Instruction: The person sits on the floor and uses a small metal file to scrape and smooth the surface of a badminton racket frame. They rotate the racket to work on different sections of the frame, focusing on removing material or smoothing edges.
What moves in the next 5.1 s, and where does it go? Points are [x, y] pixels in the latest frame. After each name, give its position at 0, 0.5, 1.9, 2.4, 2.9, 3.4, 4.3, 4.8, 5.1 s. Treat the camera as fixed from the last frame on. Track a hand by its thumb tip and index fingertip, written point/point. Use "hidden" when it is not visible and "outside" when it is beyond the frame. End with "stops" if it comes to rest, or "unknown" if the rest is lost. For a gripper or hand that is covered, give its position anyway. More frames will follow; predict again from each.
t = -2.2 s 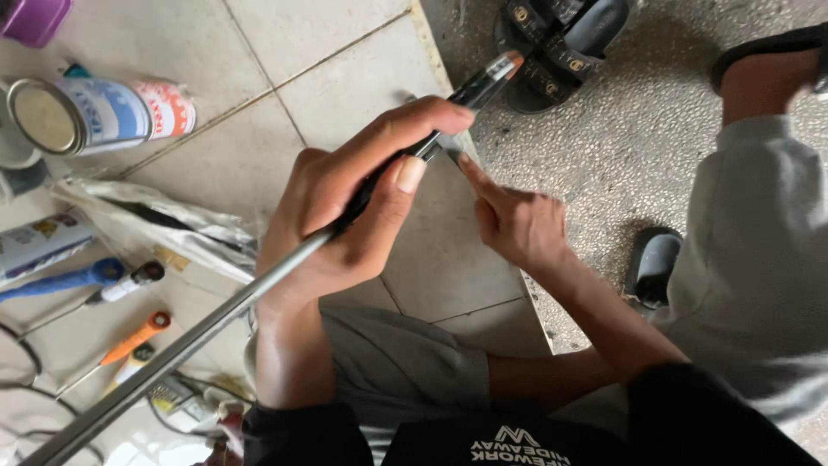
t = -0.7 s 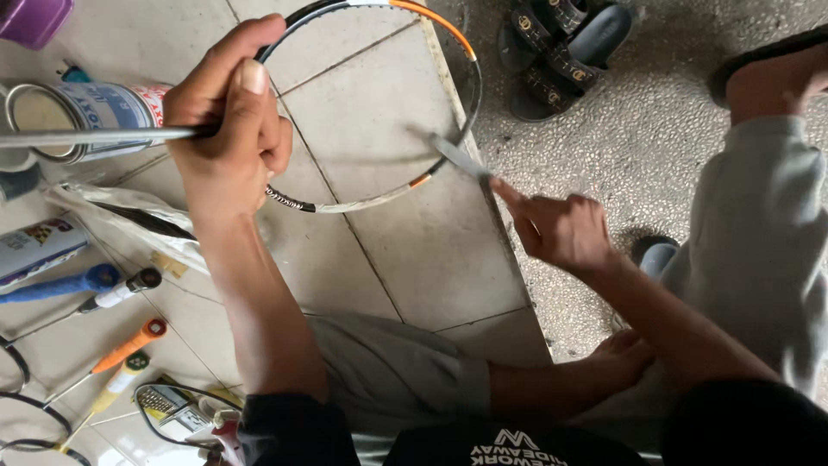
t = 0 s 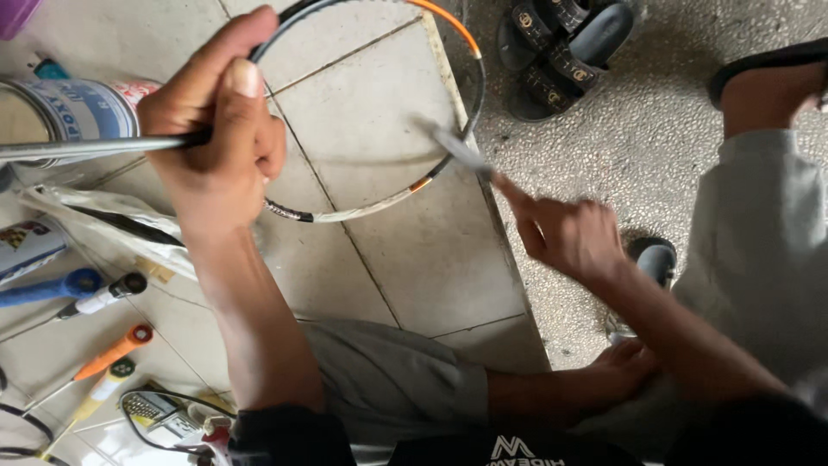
unstrung black and orange badminton racket: [197, 138] [304, 204] [342, 228] [302, 217] [258, 192] [187, 150] [195, 146] [240, 192] [289, 213]
flat metal file: [475, 163] [472, 136] [477, 142] [469, 185] [462, 167] [461, 169] [456, 165] [466, 177] [479, 144]
left hand: [244, 68]/[259, 21] [373, 125]/[395, 68] [420, 159]/[449, 99] [372, 142]/[392, 86] [314, 117]/[332, 57] [227, 78]/[243, 32] [234, 80]/[250, 38] [294, 119]/[308, 66] [345, 139]/[362, 90]
right hand: [525, 204]/[500, 171] [523, 170]/[497, 136] [519, 179]/[498, 144] [510, 224]/[490, 192] [509, 207]/[487, 183] [513, 207]/[486, 178] [506, 198]/[479, 176] [511, 217]/[487, 187] [513, 187]/[500, 149]

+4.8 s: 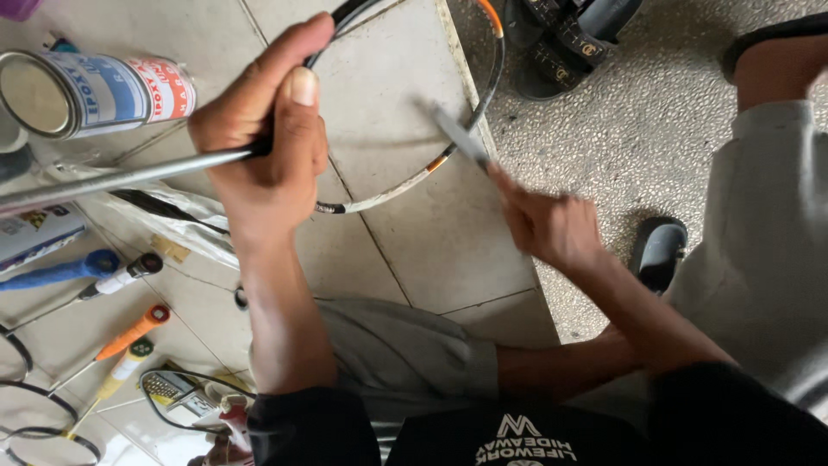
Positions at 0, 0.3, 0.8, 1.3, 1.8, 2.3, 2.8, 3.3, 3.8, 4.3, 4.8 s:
unstrung black and orange badminton racket: [255, 150] [303, 167] [374, 207] [338, 184] [303, 152] [312, 163] [360, 214] [378, 241] [374, 223] [357, 189] [347, 179]
flat metal file: [474, 151] [486, 117] [492, 152] [486, 117] [498, 134] [486, 134] [483, 159] [476, 149] [490, 153] [490, 122] [504, 149]
left hand: [306, 76]/[319, 22] [356, 92]/[372, 42] [439, 141]/[474, 85] [409, 111]/[425, 59] [364, 76]/[383, 29] [374, 86]/[393, 35] [436, 159]/[471, 109] [453, 179]/[488, 139] [446, 165]/[476, 116] [433, 124]/[455, 75] [426, 114]/[453, 63]
right hand: [519, 191]/[495, 161] [521, 161]/[507, 121] [530, 196]/[517, 155] [523, 164]/[506, 124] [537, 167]/[523, 135] [524, 172]/[511, 135] [521, 196]/[503, 166] [513, 195]/[495, 156] [525, 195]/[515, 156] [527, 166]/[514, 123] [540, 184]/[524, 138]

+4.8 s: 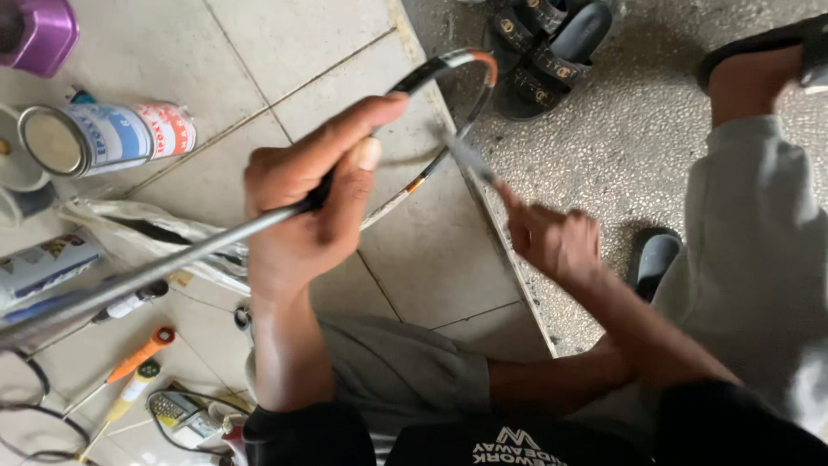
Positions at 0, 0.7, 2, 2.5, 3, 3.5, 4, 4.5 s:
unstrung black and orange badminton racket: [304, 206] [353, 238] [186, 113] [196, 105] [196, 107] [205, 107] [208, 116] [218, 123]
flat metal file: [481, 170] [476, 165] [462, 163] [459, 161] [452, 157] [458, 182] [453, 135] [485, 182]
left hand: [372, 147]/[392, 103] [421, 182]/[447, 137] [223, 55]/[238, 25] [233, 54]/[251, 36] [231, 53]/[224, 101] [241, 53]/[241, 94] [246, 57]/[267, 72] [258, 60]/[277, 35]
right hand: [518, 202]/[499, 159] [505, 206]/[490, 166] [515, 188]/[493, 168] [507, 182]/[484, 166] [508, 190]/[477, 172] [506, 209]/[478, 190] [499, 173]/[477, 143] [527, 216]/[503, 190]

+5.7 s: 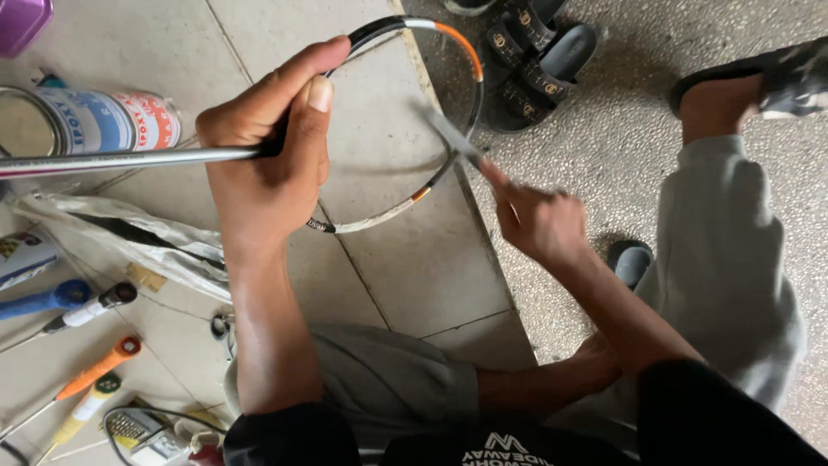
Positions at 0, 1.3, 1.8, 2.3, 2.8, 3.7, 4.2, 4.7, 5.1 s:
unstrung black and orange badminton racket: [263, 151] [220, 111] [246, 143] [285, 216] [326, 272] [309, 207] [322, 210] [301, 224] [323, 269]
flat metal file: [467, 149] [484, 178] [465, 140] [460, 190] [452, 163] [559, 229] [758, 184] [761, 134] [724, 161]
left hand: [319, 81]/[342, 47] [271, 51]/[286, 17] [298, 79]/[314, 44] [337, 156]/[349, 119] [380, 223]/[396, 198] [351, 155]/[379, 123] [390, 157]/[404, 74] [356, 167]/[355, 94] [373, 224]/[383, 157]
right hand: [506, 183]/[485, 149] [523, 210]/[502, 187] [498, 176]/[483, 145] [491, 231]/[477, 202] [483, 198]/[468, 166] [586, 275]/[584, 212] [736, 248]/[737, 223] [715, 180]/[703, 186] [695, 189]/[685, 193]

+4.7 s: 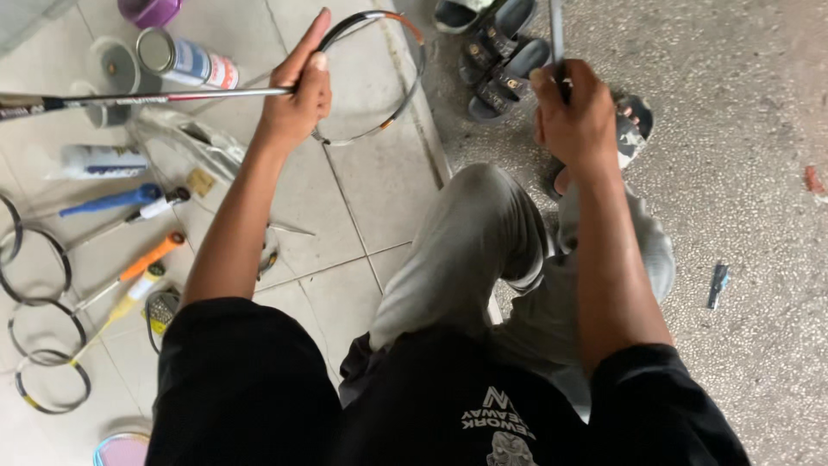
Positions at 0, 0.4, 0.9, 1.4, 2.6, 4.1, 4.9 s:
unstrung black and orange badminton racket: [290, 91] [300, 122] [295, 131] [294, 134] [245, 119] [329, 8] [321, 14]
flat metal file: [558, 45] [549, 70] [571, 71] [593, 71] [519, 58] [454, 97] [396, 101]
left hand: [323, 59]/[323, 14] [329, 92]/[340, 58] [323, 95]/[330, 62] [331, 113]/[348, 102] [274, 105]/[250, 124] outside/[339, 10] outside/[324, 16]
right hand: [537, 76]/[539, 88] [532, 88]/[538, 100] [578, 93]/[579, 136] [572, 90]/[576, 103] [499, 115]/[503, 133] [467, 122]/[482, 122] [434, 130]/[413, 110]

